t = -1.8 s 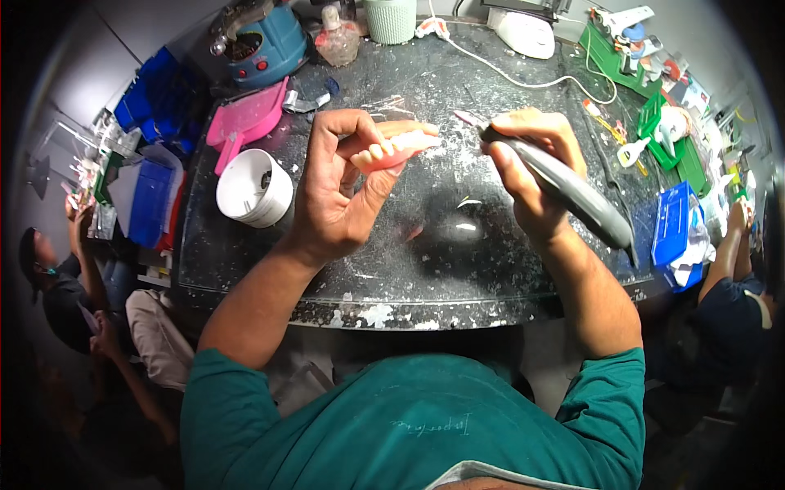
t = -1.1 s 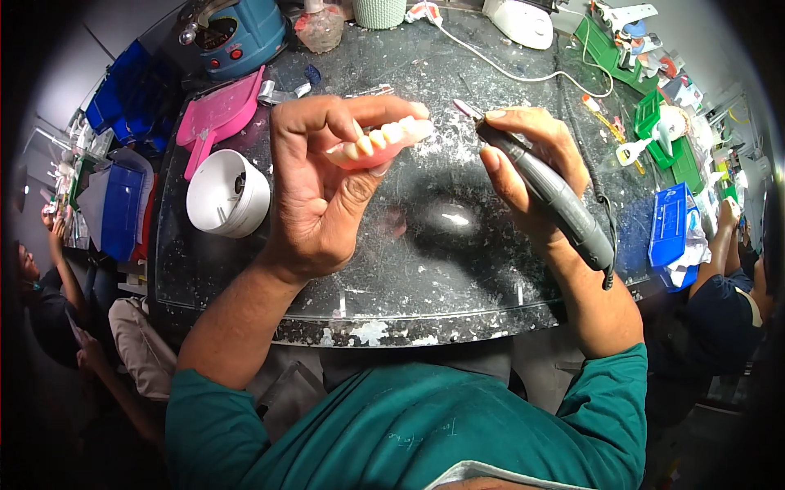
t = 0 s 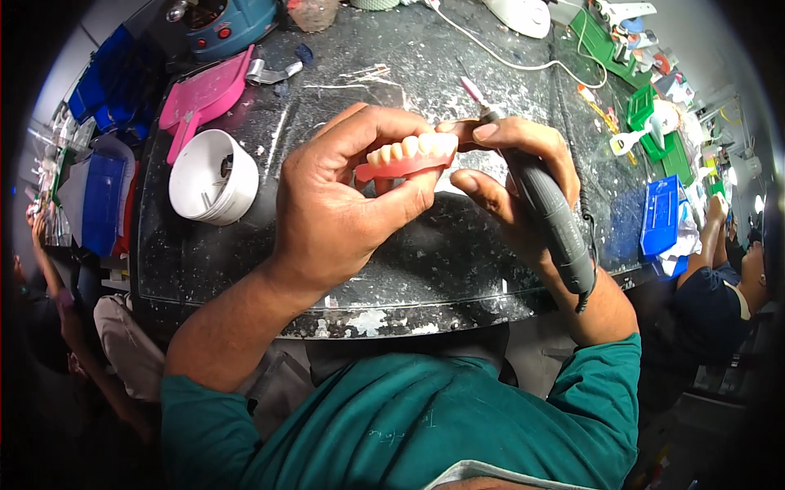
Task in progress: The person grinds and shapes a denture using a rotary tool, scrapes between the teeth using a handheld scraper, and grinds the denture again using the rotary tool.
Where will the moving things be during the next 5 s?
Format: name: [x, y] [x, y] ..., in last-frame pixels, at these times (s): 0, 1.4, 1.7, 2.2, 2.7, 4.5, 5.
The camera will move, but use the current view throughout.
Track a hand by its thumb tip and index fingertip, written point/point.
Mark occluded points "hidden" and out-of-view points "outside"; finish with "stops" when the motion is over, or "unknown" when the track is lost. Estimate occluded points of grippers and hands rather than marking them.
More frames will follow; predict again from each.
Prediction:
pink denture with white teeth: [410, 157] [412, 171] [409, 180] [408, 181] [408, 181] [414, 183] [415, 182]
dark gray rotary tool with pink bit: [540, 200] [525, 255] [526, 256] [515, 258] [510, 267] [517, 268] [529, 265]
left hand: [429, 173]/[433, 137] [437, 189]/[439, 122] [443, 187]/[436, 111] [450, 187]/[442, 125] [444, 182]/[439, 122] [441, 182]/[451, 115] [447, 191]/[449, 110]
right hand: [453, 182]/[482, 128] [476, 269]/[501, 204] [475, 257]/[498, 203] [463, 241]/[475, 198] [457, 244]/[467, 212] [462, 255]/[473, 216] [473, 265]/[488, 210]

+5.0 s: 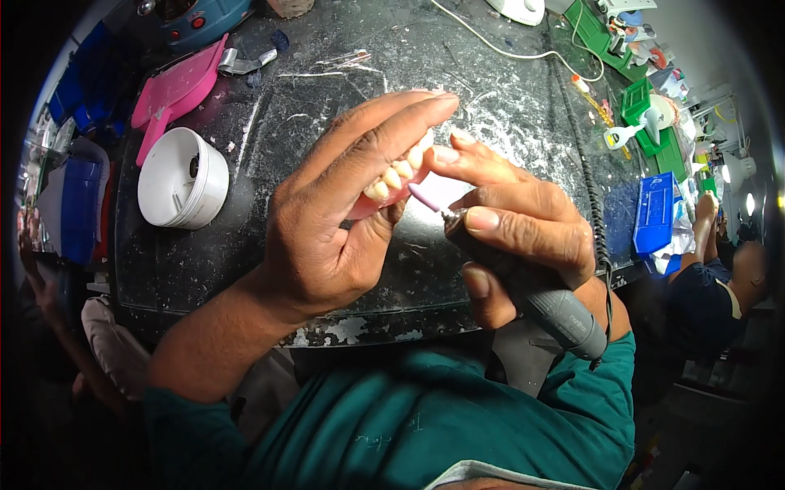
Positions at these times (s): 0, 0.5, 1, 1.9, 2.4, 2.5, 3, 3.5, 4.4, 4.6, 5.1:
left hand: [430, 193]/[432, 98] [427, 196]/[437, 102] [427, 195]/[436, 105] [418, 178]/[435, 103] [422, 177]/[438, 105] [419, 175]/[436, 106] [418, 177]/[432, 104] [427, 184]/[428, 101] stops

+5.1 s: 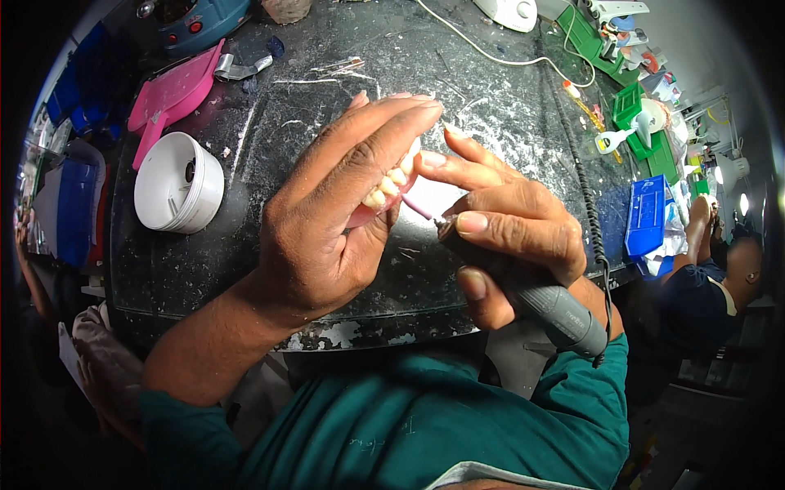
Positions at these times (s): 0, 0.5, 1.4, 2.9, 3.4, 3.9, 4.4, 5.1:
left hand: [415, 191]/[418, 112] [419, 194]/[415, 107] [414, 189]/[420, 110] [403, 173]/[416, 108] [408, 176]/[413, 106] [398, 168]/[413, 109] [393, 166]/[417, 107] [403, 167]/[414, 107]
right hand: [455, 282]/[470, 219] [451, 279]/[469, 214] [456, 282]/[469, 209] [459, 284]/[469, 212] [449, 281]/[448, 213] [452, 279]/[454, 208] [453, 282]/[459, 209] [456, 283]/[454, 214]

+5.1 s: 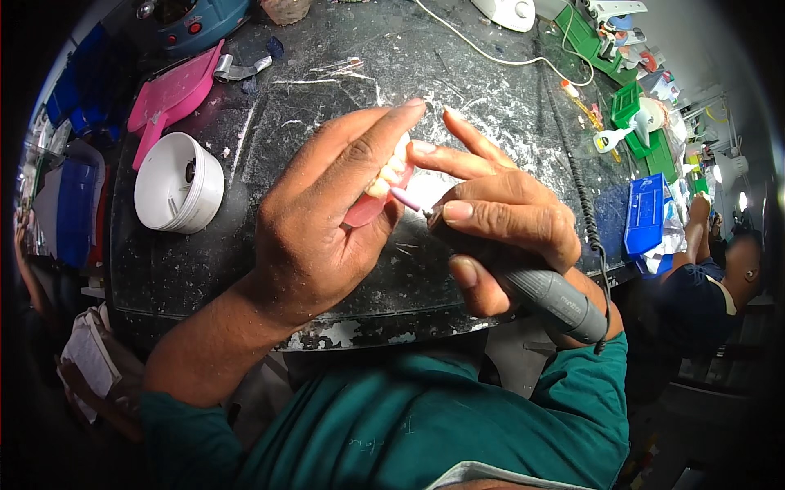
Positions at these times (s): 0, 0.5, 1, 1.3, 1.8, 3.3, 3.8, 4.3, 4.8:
pink denture with white teeth: [383, 184] [383, 184] [380, 184] [380, 183] [374, 166] [380, 179] [363, 147] [357, 143] [366, 146]
dark gray rotary tool with pink bit: [514, 268] [514, 264] [509, 265] [511, 262] [521, 257] [521, 261] [534, 245] [532, 212] [531, 204]
left hand: [402, 166]/[412, 107] [386, 165]/[413, 107] [397, 171]/[412, 106] [388, 165]/[415, 105] [395, 169]/[417, 108] [398, 175]/[417, 114] [389, 148]/[405, 101] [347, 167]/[385, 101] [352, 146]/[373, 101]
right hand: [455, 281]/[452, 212] [451, 275]/[458, 204] [450, 277]/[452, 206] [451, 270]/[448, 203] [459, 271]/[470, 198] [454, 269]/[468, 194] [474, 253]/[498, 166] [461, 181]/[490, 119] [441, 181]/[464, 121]

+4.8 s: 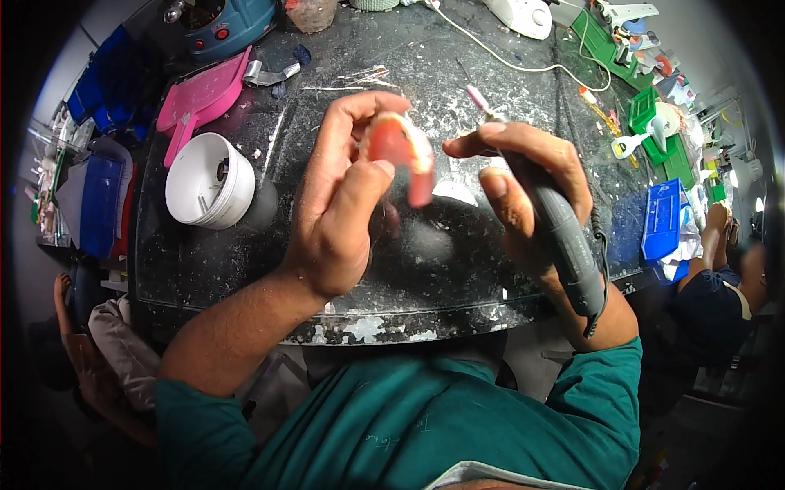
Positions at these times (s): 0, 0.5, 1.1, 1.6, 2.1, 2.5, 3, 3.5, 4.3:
pink denture with white teeth: [397, 149] [423, 146] [442, 140] [430, 134] [446, 148] [447, 153] [447, 155] [449, 157] [432, 143]
dark gray rotary tool with pink bit: [549, 206] [548, 177] [562, 187] [552, 215] [551, 229] [551, 229] [550, 232] [558, 232] [562, 227]
left hand: [384, 149]/[403, 108] [391, 124]/[400, 100] [406, 143]/[424, 89] [400, 139]/[411, 83] [435, 195]/[433, 90] [436, 201]/[432, 93] [436, 200]/[428, 93] [438, 203]/[432, 96] [398, 143]/[419, 93]
right hand: [466, 184]/[487, 128] [462, 158]/[478, 96] [480, 152]/[511, 89] [496, 189]/[521, 138] [484, 216]/[525, 156] [489, 213]/[528, 161] [491, 215]/[529, 162] [495, 221]/[533, 164] [509, 231]/[537, 166]

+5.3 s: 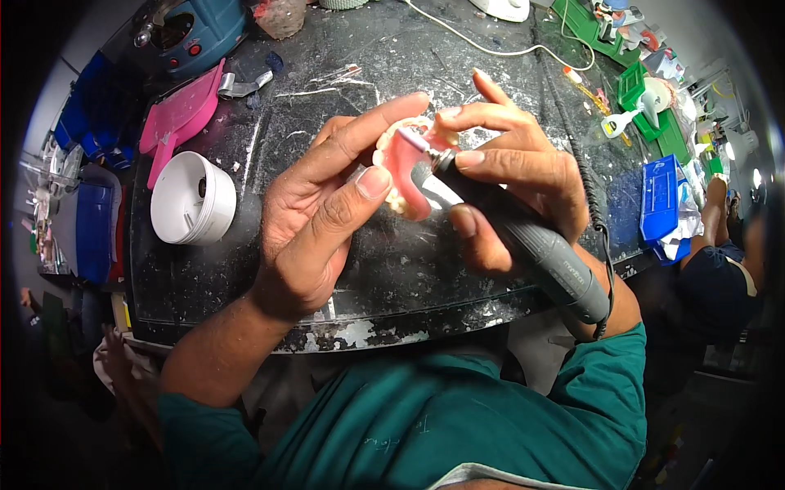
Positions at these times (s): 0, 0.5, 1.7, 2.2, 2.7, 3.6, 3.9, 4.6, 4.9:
pink denture with white teeth: [406, 163] [407, 163] [408, 163] [363, 198] [363, 208] [347, 154] [366, 171] stops
dark gray rotary tool with pink bit: [519, 229] [522, 228] [530, 231] [493, 253] [488, 255] [468, 283] [477, 284] stops
left hand: [370, 175]/[398, 102] [372, 174]/[401, 105] [369, 170]/[396, 100] [278, 109]/[399, 154] [265, 110]/[411, 168] [295, 101]/[367, 101] [304, 105]/[389, 111] [304, 108]/[388, 113] [310, 103]/[388, 113]
right hand: [444, 211]/[469, 157] [448, 210]/[466, 156] [448, 227]/[467, 167] [417, 246]/[422, 198] [412, 252]/[414, 203] [406, 279]/[405, 245] [417, 295]/[409, 242] [411, 293]/[407, 240] [408, 285]/[405, 232]

